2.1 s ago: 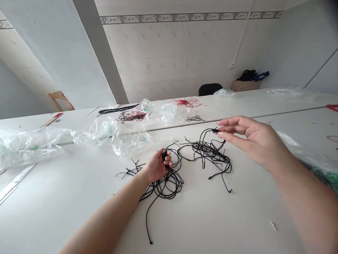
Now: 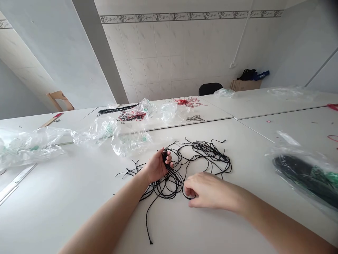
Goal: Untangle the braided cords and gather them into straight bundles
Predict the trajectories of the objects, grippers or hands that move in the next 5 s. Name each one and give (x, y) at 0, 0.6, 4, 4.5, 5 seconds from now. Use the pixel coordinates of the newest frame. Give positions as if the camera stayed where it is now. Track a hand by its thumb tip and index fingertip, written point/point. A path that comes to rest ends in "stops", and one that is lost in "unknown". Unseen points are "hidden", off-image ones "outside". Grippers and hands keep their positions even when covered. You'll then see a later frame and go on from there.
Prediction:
gathered bundle of black cords: (165, 176) (166, 177) (150, 169) stops
clear plastic bag of black cords: (307, 176) (307, 176) hidden (299, 157) (282, 140)
left hand: (165, 149)/(169, 154) (166, 149)/(169, 153) (148, 131)/(148, 132) stops
right hand: (195, 202)/(195, 202) (222, 129)/(221, 135) unknown

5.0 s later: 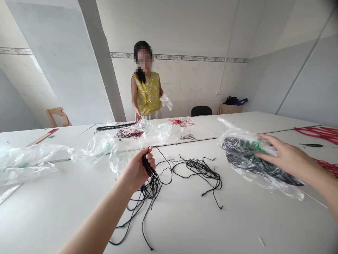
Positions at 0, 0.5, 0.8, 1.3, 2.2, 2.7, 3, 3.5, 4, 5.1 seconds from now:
gathered bundle of black cords: (150, 185) (150, 186) (150, 184) (170, 199) (173, 202) (169, 195) (167, 189) (167, 186) stops
clear plastic bag of black cords: (256, 158) (247, 154) (241, 152) (216, 135) (210, 137) (209, 107) stops
left hand: (150, 150)/(150, 150) (149, 149)/(149, 149) (150, 148)/(149, 149) (177, 164)/(179, 168) (183, 170)/(188, 178) (176, 163)/(181, 166) (164, 154)/(175, 155) (163, 153)/(172, 155) (165, 153)/(175, 155) (164, 153)/(176, 153)
right hand: (255, 151)/(258, 136) (247, 148)/(252, 133) (244, 145)/(249, 131) (217, 133)/(221, 117) (215, 131)/(219, 118) (205, 133)/(207, 128) (189, 151)/(187, 153) (169, 159)/(172, 165) (172, 158)/(171, 163) (169, 159)/(167, 160)

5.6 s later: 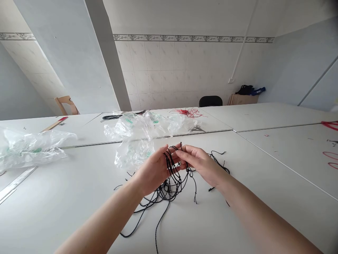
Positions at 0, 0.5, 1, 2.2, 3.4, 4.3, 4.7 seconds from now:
left hand: (169, 144)/(183, 147) (170, 145)/(184, 147) (169, 144)/(184, 147) (168, 143)/(183, 146) (169, 144)/(184, 146) (180, 153)/(186, 162) (168, 142)/(175, 148)
right hand: (176, 151)/(171, 154) (172, 158)/(170, 159) (174, 156)/(170, 152) (172, 162)/(169, 157) (172, 159)/(169, 160) (171, 167)/(172, 171) (175, 166)/(172, 165)

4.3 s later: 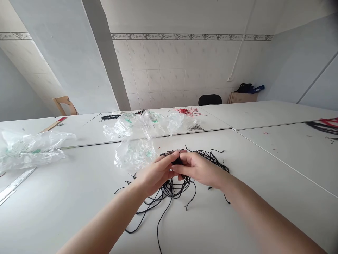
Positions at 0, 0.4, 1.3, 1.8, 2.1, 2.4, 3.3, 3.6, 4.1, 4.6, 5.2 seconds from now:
gathered bundle of black cords: (171, 182) (169, 177) (126, 176) (130, 176) (132, 176) (133, 176) (133, 175) (133, 175) (138, 174) (139, 176) (162, 184)
tangled pile of black cords: (212, 159) (212, 159) (209, 157) (216, 169) (238, 175) (226, 169) (198, 166) (202, 164) (221, 172) (227, 163) (217, 183)
single black braided cord: hidden hidden hidden hidden hidden hidden hidden (225, 139) (226, 136) (238, 131) (228, 130)
left hand: (179, 152)/(185, 160) (167, 141)/(175, 146) (97, 122)/(113, 106) (106, 124)/(117, 110) (107, 122)/(122, 110) (109, 122)/(123, 111) (111, 124)/(120, 111) (114, 124)/(125, 111) (123, 127)/(134, 118) (129, 128)/(137, 119) (173, 149)/(175, 148)
right hand: (171, 166)/(171, 170) (174, 165)/(172, 163) (198, 168)/(199, 169) (267, 105)/(268, 112) (280, 100)/(281, 102) (252, 116)/(248, 101) (226, 174)/(226, 172) (234, 136)/(237, 138) (236, 121)/(238, 119) (246, 119)/(243, 116) (240, 118)/(242, 113)

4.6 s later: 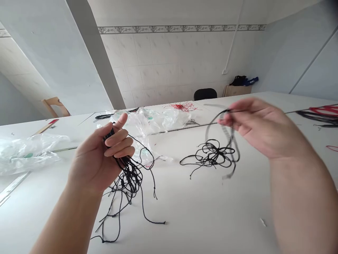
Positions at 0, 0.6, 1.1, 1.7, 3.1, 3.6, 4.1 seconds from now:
gathered bundle of black cords: (129, 174) (155, 180) (156, 172) (160, 174) (143, 176) (115, 160) (108, 183)
tangled pile of black cords: (211, 155) (198, 174) (194, 176) (190, 171) (165, 175) stops
single black braided cord: (224, 123) (214, 123) (197, 117) (196, 126) (219, 131) (218, 131) (194, 133)
left hand: (116, 127)/(123, 117) (165, 145)/(167, 144) (193, 174)/(187, 159) (188, 161)/(181, 166) (154, 147)/(152, 158) (95, 118)/(99, 126) (88, 118)/(91, 117)
right hand: (231, 111)/(229, 109) (224, 110)/(226, 105) (211, 123)/(203, 95) (198, 130)/(196, 109) (220, 124)/(221, 118) (223, 116)/(212, 106) (211, 124)/(197, 113)

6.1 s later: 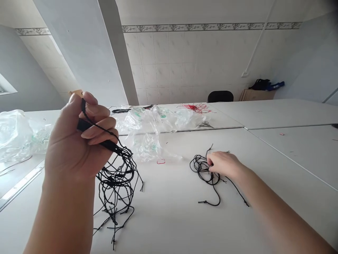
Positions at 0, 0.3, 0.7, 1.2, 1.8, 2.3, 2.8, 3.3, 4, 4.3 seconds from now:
gathered bundle of black cords: (116, 168) (121, 167) (168, 175) (172, 174) (175, 174) (170, 172) (174, 176) (172, 174) (181, 174) (180, 175)
tangled pile of black cords: (207, 169) (210, 165) (225, 157) stops
single black braided cord: (100, 127) (111, 130) (181, 150) (182, 149) hidden hidden hidden hidden hidden hidden
left hand: (81, 94)/(84, 96) (102, 104)/(104, 107) (176, 138)/(179, 138) (174, 135)/(195, 140) (181, 143)/(189, 139) (177, 137)/(186, 133) (171, 132)/(194, 146) (181, 142)/(191, 140) (187, 144)/(196, 152) (186, 144)/(194, 142)
right hand: (214, 169)/(211, 167) (209, 163)/(209, 161) (198, 158)/(198, 163) (184, 153)/(184, 157) (175, 163)/(173, 165) (180, 157)/(173, 162) (178, 169)/(180, 182) (178, 163)/(182, 173) (185, 149)/(186, 158) (183, 158)/(185, 161)

